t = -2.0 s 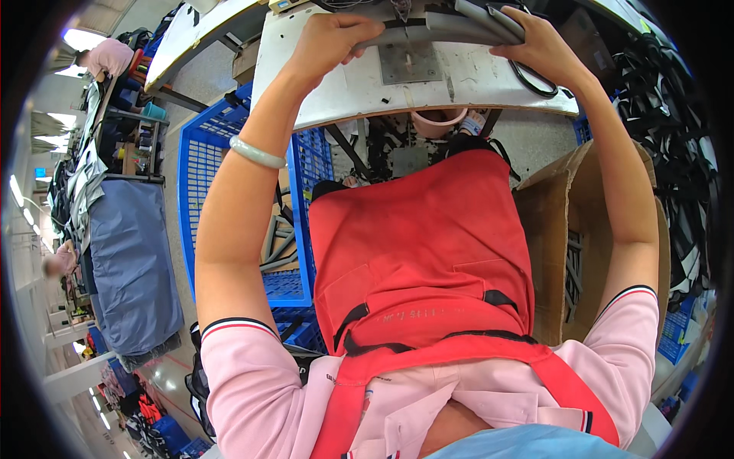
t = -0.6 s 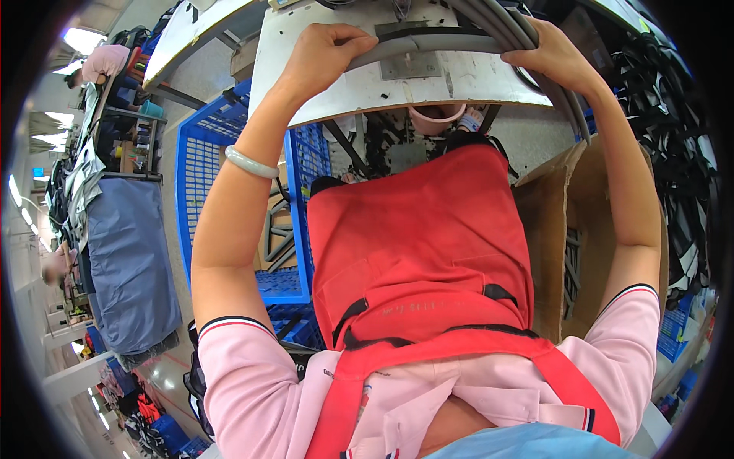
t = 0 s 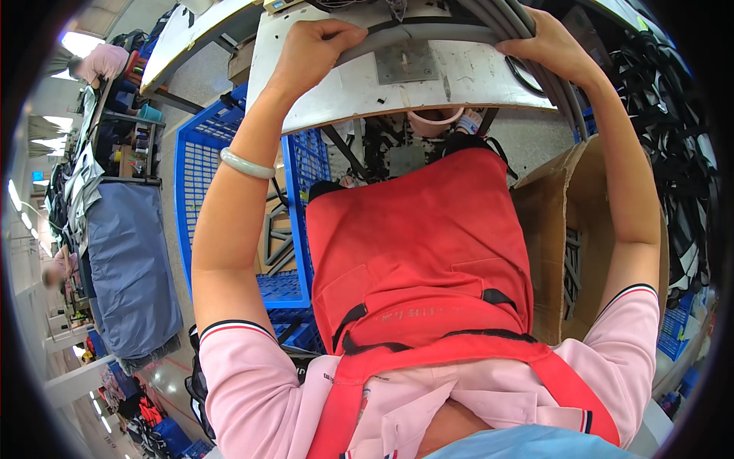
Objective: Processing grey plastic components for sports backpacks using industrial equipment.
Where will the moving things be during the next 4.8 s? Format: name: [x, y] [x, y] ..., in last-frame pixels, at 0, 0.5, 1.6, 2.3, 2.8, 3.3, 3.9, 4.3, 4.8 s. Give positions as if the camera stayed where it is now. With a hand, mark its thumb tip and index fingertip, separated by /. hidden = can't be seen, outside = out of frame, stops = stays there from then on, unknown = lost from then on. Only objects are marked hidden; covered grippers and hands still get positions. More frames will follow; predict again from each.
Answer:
bundle of grey strips: [533, 52] [559, 93] [638, 232] [593, 278] hidden hidden hidden hidden hidden
chain of linked grey strips with black edging: [373, 39] [373, 46] [309, 93] [466, 279] [391, 224] [392, 154] [337, 96] [335, 94] [334, 89]
grey strip with black edging: hidden hidden hidden hidden hidden [482, 150] [477, 43] [480, 35] [481, 29]
left hand: [361, 37]/[358, 35] [368, 39]/[364, 38] [322, 74]/[313, 75] [479, 263]/[474, 258] [429, 225]/[411, 222] [414, 152]/[413, 164] [379, 35]/[382, 50] [371, 28]/[376, 41] [371, 22]/[376, 35]
right hand: [504, 49]/[507, 30] [549, 81]/[529, 44] [635, 185]/[652, 158] [420, 301]/[419, 289] [478, 277]/[471, 261] [483, 150]/[480, 133] [445, 50]/[453, 27] [442, 44]/[448, 16] [447, 34]/[452, 21]

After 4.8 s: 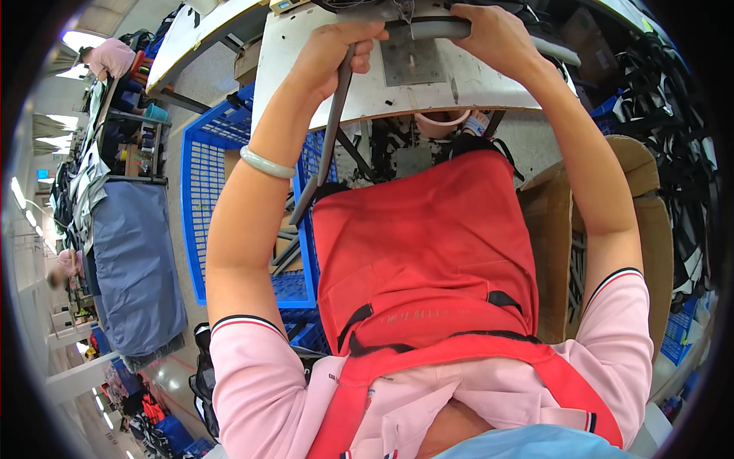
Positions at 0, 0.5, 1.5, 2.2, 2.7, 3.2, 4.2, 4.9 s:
chain of linked grey strips with black edging: [341, 92] [390, 94] [387, 32] [366, 187] [368, 79] [375, 59] [323, 51] [377, 142]
grey strip with black edging: [487, 32] [462, 104] [467, 66] [507, 111] [480, 54] [539, 86] [560, 87] [488, 215]
grey strip with black edging: hidden hidden hidden hidden [464, 71] [473, 56] [502, 35] [502, 184]
left hand: [378, 24]/[383, 37] [403, 57]/[412, 66] [391, 18]/[393, 22] [422, 124]/[416, 136] [384, 73]/[379, 72] [399, 53]/[392, 55] [356, 25]/[357, 28] [396, 162]/[392, 147]
right hand: [454, 37]/[459, 24] [415, 71]/[422, 86] [447, 7]/[450, 20] [447, 143]/[446, 138] [464, 74]/[470, 44] [478, 28]/[492, 39] [495, 18]/[505, 33] [462, 187]/[460, 180]

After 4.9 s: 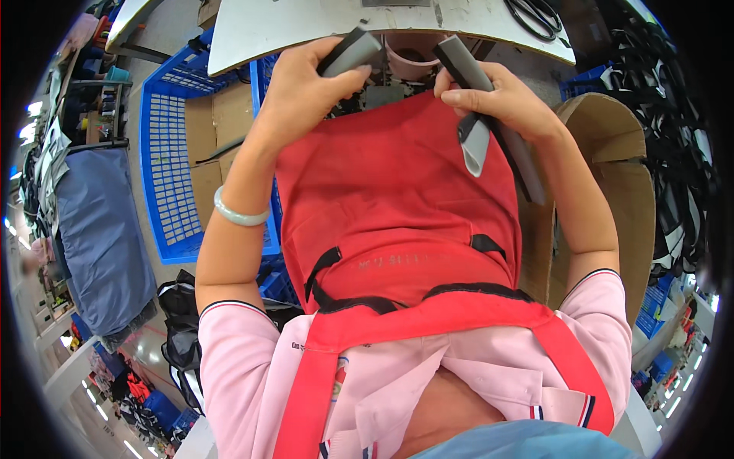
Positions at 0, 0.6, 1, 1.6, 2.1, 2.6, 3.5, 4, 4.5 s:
chain of linked grey strips with black edging: [347, 55] [394, 63] [403, 78] [404, 79] [411, 97] [408, 101] [382, 136] stops
grey strip with black edging: [474, 138] [454, 181] [459, 184] [429, 192] [421, 195] [413, 197] [438, 211] stops
grey strip with black edging: [491, 106] [475, 136] [474, 138] [468, 156] [467, 161] [461, 163] [447, 168] stops
left hand: [369, 74]/[364, 62] [419, 82]/[411, 69] [431, 92]/[426, 80] [421, 94]/[417, 81] [421, 132]/[424, 97] [416, 134]/[419, 104] [406, 149]/[403, 133] stops
right hand: [445, 103]/[442, 100] [441, 142]/[420, 132] [442, 152]/[417, 134] [440, 167]/[407, 150] [426, 169]/[409, 161] [420, 169]/[408, 164] [419, 157]/[419, 159] stops

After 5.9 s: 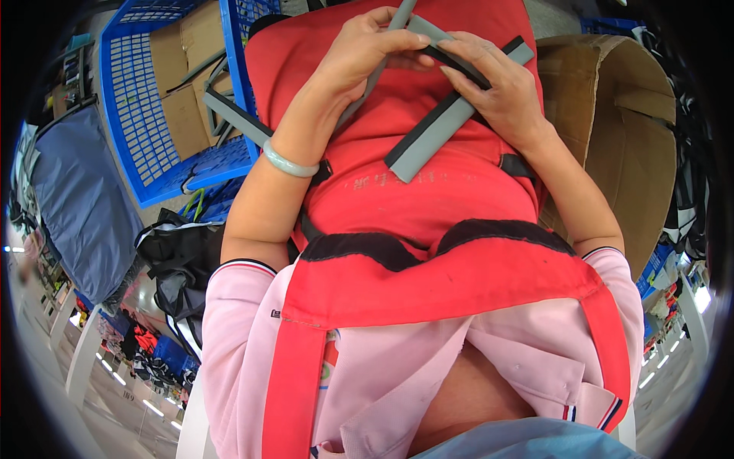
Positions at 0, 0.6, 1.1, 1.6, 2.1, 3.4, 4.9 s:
chain of linked grey strips with black edging: [392, 30] [397, 28] [397, 29] [396, 28] [397, 27] [402, 36] [348, 114]
left hand: [422, 37]/[418, 26] [433, 34]/[425, 20] [431, 37]/[422, 23] [429, 39]/[423, 24] [430, 36]/[422, 24] [434, 55]/[427, 35] [517, 77]/[504, 62]
right hand: [449, 68]/[454, 52] [450, 68]/[454, 51] [456, 71]/[458, 51] [451, 72]/[456, 55] [451, 71]/[456, 53] [461, 56]/[452, 46] [572, 85]/[565, 55]

